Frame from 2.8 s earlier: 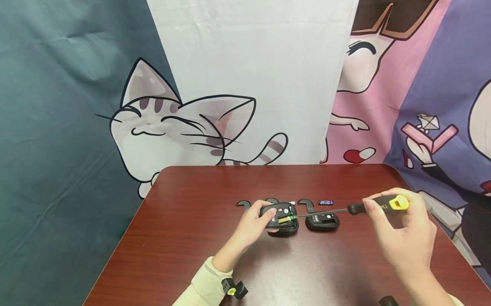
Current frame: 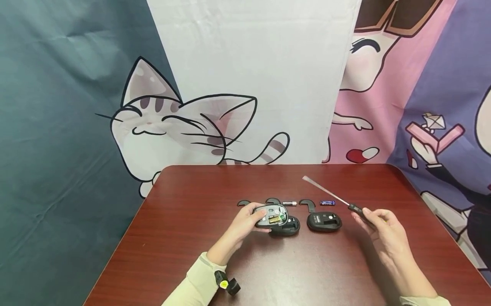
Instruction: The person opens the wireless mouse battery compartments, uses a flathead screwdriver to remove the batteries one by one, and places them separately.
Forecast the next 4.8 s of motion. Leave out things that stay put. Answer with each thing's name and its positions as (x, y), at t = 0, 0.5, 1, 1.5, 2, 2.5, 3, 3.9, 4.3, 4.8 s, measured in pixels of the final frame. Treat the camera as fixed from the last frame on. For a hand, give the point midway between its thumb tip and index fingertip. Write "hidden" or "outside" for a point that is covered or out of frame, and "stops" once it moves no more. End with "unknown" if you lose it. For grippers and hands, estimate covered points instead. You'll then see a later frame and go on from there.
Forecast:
black and yellow flathead screwdriver: (352, 207) (360, 211) (359, 213) (358, 216) stops
gold and green battery: (276, 219) (275, 221) (275, 222) (274, 223) (274, 224) (274, 224) (273, 225) (276, 228) stops
right hand: (369, 214) (362, 218) (363, 219) (363, 222) (361, 230) (361, 220) (345, 216) (315, 224) (304, 225) (297, 228)

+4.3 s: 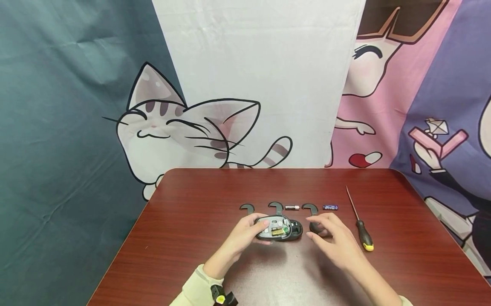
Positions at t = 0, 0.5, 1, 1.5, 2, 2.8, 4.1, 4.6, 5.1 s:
wireless mouse with gray underside: (273, 228) (275, 228) (276, 229) (275, 230) (275, 231) (265, 231) (247, 229) stops
gold and green battery: (279, 231) (281, 232) (283, 232) (283, 234) (283, 236) (273, 235) (268, 216) (266, 211) (263, 209)
left hand: (270, 222) (272, 222) (274, 223) (274, 224) (273, 226) (262, 226) (243, 224) stops
right hand: (307, 228) (299, 231) (294, 234) (291, 236) (288, 239) (280, 237) (274, 218) (272, 213) (269, 210)

